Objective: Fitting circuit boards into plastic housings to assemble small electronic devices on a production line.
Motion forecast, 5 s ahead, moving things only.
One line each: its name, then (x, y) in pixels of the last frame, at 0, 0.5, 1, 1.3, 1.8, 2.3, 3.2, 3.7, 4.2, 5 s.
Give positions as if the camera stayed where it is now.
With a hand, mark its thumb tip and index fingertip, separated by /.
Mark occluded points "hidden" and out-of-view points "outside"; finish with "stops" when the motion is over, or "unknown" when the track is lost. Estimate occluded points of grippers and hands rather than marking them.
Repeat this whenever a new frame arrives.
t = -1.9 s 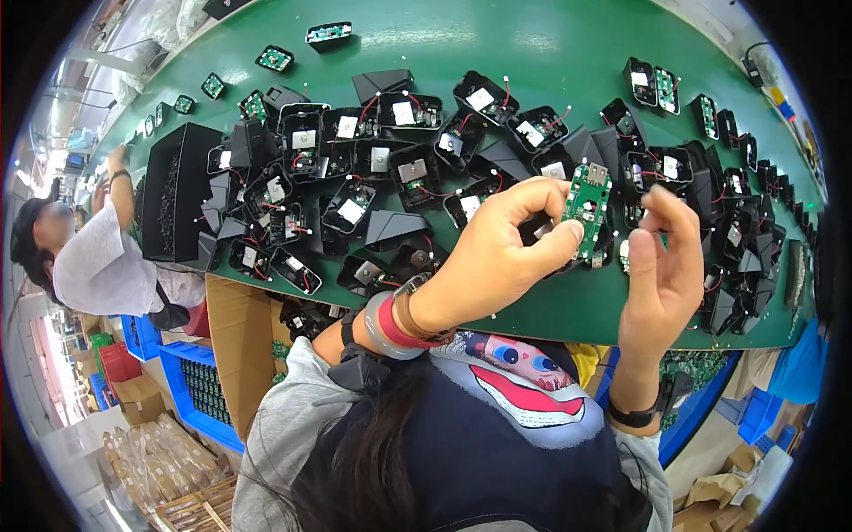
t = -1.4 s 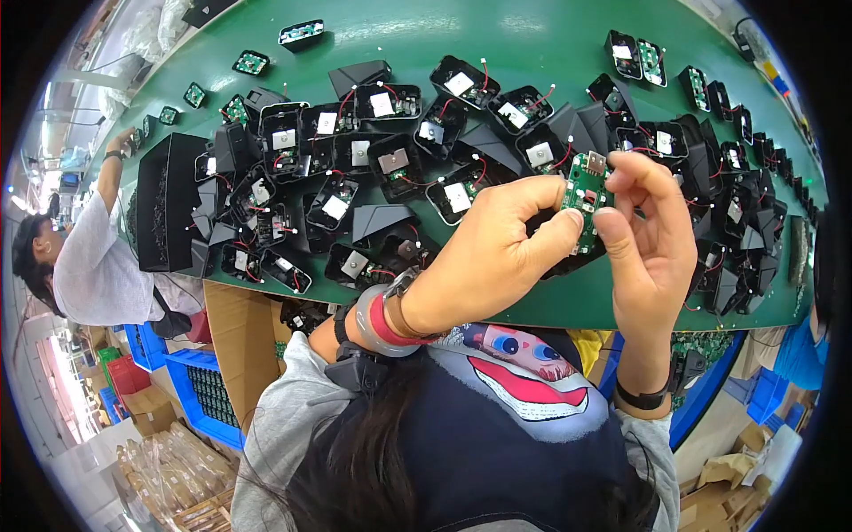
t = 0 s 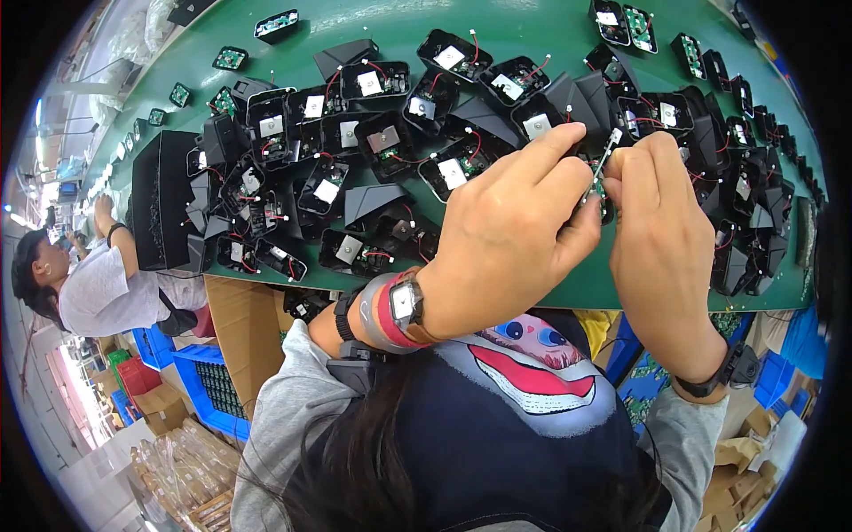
green circuit board: (599, 170) (610, 172) (612, 164) (617, 159) (619, 172) (613, 207) (582, 183) (583, 206) (400, 6) outside
black plastic housing: (586, 199) (562, 224) (580, 215) (586, 173) (571, 209) (584, 202) (581, 187) (577, 214) (399, 9) outside
green circuit board: hidden hidden hidden hidden hidden hidden hidden hidden (642, 218) (639, 199)
left hand: (582, 201)/(579, 176) (602, 219)/(592, 191) (595, 206)/(582, 187) (592, 193)/(588, 170) (587, 192)/(587, 185) (618, 281)/(593, 142) (578, 199)/(589, 122) (561, 218)/(567, 140) (390, 8)/outside (481, 191)/(500, 172)
right hand: (627, 182)/(625, 174) (632, 184)/(634, 179) (619, 180)/(633, 175) (620, 182)/(636, 170) (630, 187)/(648, 128) (632, 193)/(634, 158) (583, 208)/(586, 154) (610, 244)/(613, 172) (668, 308)/(668, 287) (646, 219)/(645, 204)

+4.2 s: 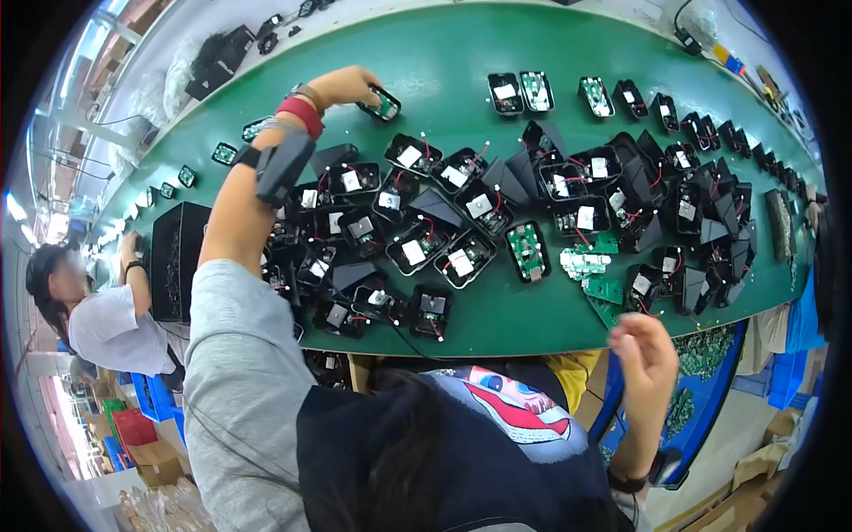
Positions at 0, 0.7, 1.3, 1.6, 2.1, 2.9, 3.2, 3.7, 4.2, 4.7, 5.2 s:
green circuit board: (381, 102) (350, 106) stops
black plastic housing: (379, 105) (351, 108) stops
green circuit board: (583, 263) (583, 248) (394, 259) (364, 266) (471, 179) (505, 219) (506, 218) (517, 225) (495, 249) (495, 233) (517, 239)
black plastic housing: (505, 93) (505, 93) (505, 93) (494, 90) (480, 254) (495, 261) (490, 259) (504, 241) (487, 261) (501, 282) (499, 252)
left hand: (372, 104)/(375, 91) (427, 259)/(441, 243) (417, 243)/(437, 221) (385, 284)/(379, 220) (444, 194)/(473, 183) (494, 228)/(506, 209) (494, 229)/(509, 214) (519, 240)/(529, 229) (523, 300)/(526, 240) (507, 256)/(523, 245) (516, 263)/(518, 263)
right hand: (619, 337)/(617, 319) (590, 265)/(587, 251) (499, 97)/(504, 57) (505, 115)/(495, 65) (508, 292)/(487, 232) (528, 233)/(502, 233) (518, 233)/(498, 219) (554, 245)/(557, 211) (513, 262)/(506, 240) (515, 252)/(515, 239) (543, 256)/(542, 248)

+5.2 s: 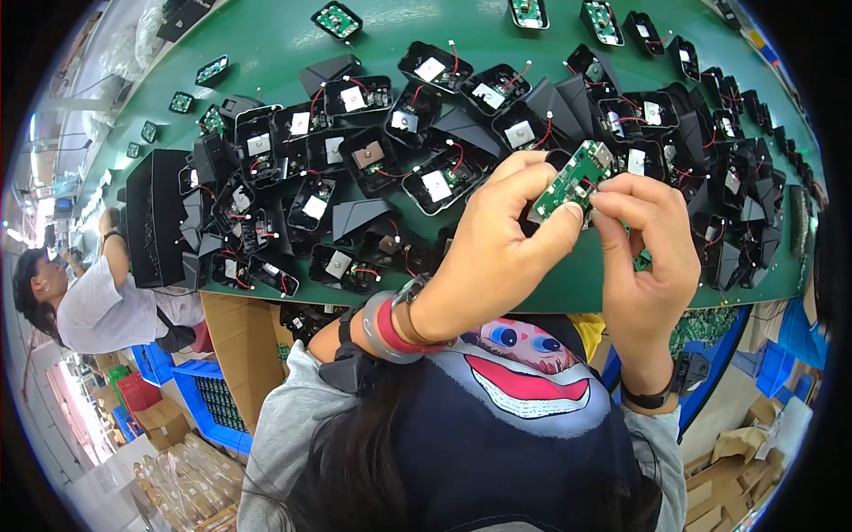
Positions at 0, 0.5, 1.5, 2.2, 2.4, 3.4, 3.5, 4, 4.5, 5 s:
green circuit board: (572, 184) (581, 185) (587, 185) (583, 188) (598, 179) (584, 197) (578, 188) (581, 201) (577, 203) (564, 188)
black plastic housing: (549, 197) (554, 206) (560, 227) (565, 182) (565, 182) (570, 194) (565, 207) (561, 210) (557, 200) (564, 193)
left hand: (572, 215)/(570, 213) (567, 205)/(560, 193) (587, 221)/(572, 203) (575, 209)/(569, 189) (569, 214)/(566, 199) (568, 227)/(566, 200) (566, 223)/(561, 196) (588, 241)/(571, 209) (560, 234)/(558, 160) (559, 203)/(562, 137)
right hand: (604, 210)/(607, 201) (601, 205)/(631, 182) (615, 207)/(638, 161) (612, 202)/(638, 160) (609, 203)/(630, 160) (604, 215)/(604, 160) (596, 214)/(601, 153) (590, 202)/(593, 169) (583, 206)/(582, 172) (574, 207)/(581, 151)

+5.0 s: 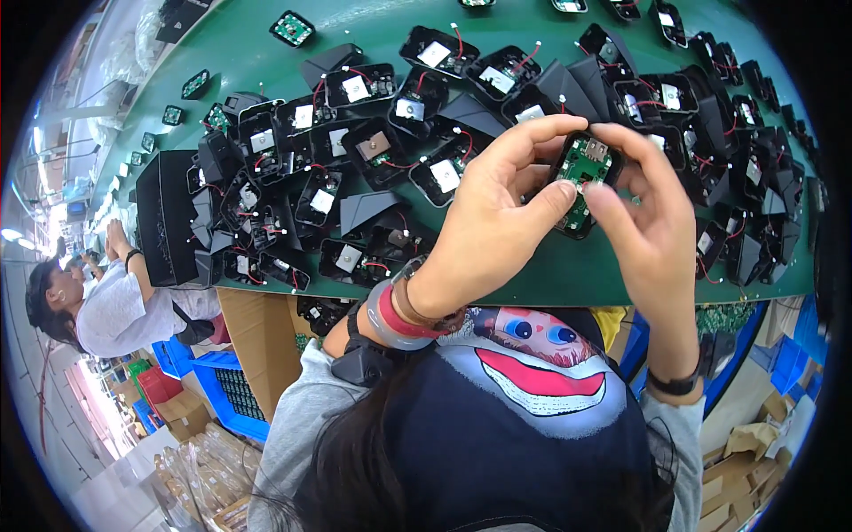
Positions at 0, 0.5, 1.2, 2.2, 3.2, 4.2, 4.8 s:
green circuit board: (582, 180) (629, 241) hidden (290, 23) stops
black plastic housing: (582, 185) (615, 242) hidden (290, 26) stops
black housing with green circuit board: (477, 3) (477, 3) outside (591, 242) (578, 207) (586, 221) (585, 221)
left hand: (576, 194)/(579, 122) (561, 202)/(591, 145) outside (589, 283)/(620, 177) (590, 260)/(605, 132) (589, 270)/(614, 153) (587, 259)/(610, 162)
right hand: (592, 199)/(600, 137) (608, 244)/(648, 165) (672, 263)/(676, 246) (611, 238)/(609, 223) (610, 206)/(617, 197) (619, 224)/(624, 218) (606, 236)/(610, 217)

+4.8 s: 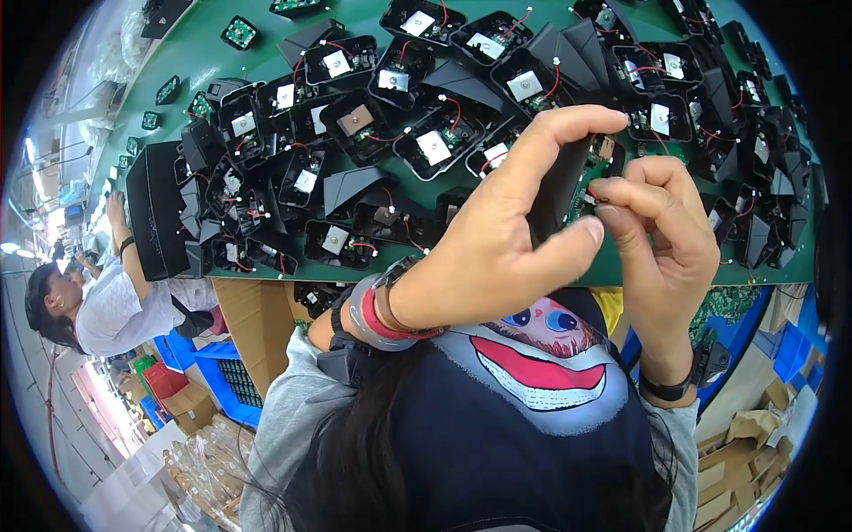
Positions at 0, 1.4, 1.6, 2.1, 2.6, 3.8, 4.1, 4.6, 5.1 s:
black housing with green circuit board: (580, 189) (569, 204) (546, 198) outside hidden outside stops
black housing with green circuit board: outside outside outside outside outside (586, 182) (581, 162) (583, 168) (591, 171)
left hand: (585, 233)/(606, 126) (565, 220)/(600, 168) (554, 219)/(574, 150) outside outside (596, 216)/(601, 122) (601, 214)/(597, 101) (595, 229)/(593, 104) (597, 223)/(606, 112)
right hand: (605, 208)/(609, 187) (594, 228)/(641, 193) (571, 228)/(599, 169) (666, 254)/(673, 225) (657, 220)/(659, 207) (616, 200)/(623, 177) (622, 186)/(631, 167) stops

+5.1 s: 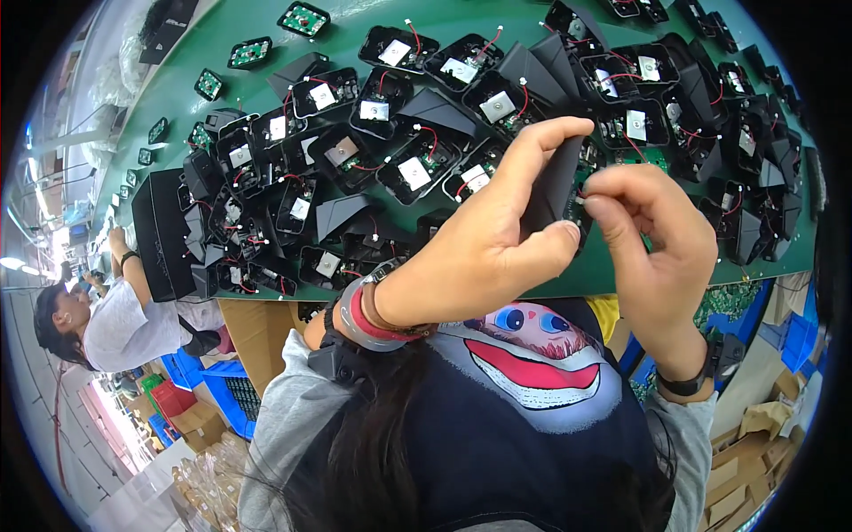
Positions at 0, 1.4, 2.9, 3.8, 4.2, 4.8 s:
black housing with green circuit board: (559, 186) (461, 233) outside outside hidden hidden
green circuit board: hidden hidden (367, 61) (504, 134) (532, 112) (529, 165)
black plastic housing: hidden hidden (482, 30) (498, 169) (525, 178) (538, 183)
left hand: (566, 237)/(574, 125) (471, 226)/(486, 123) (336, 64)/(350, 85) (502, 145)/(500, 140) (530, 192)/(501, 116) (558, 233)/(516, 94)
right hand: (593, 202)/(598, 185) (647, 262)/(657, 235) (467, 75)/outside (536, 153)/(516, 123) (542, 132)/(541, 113) (566, 161)/(568, 141)

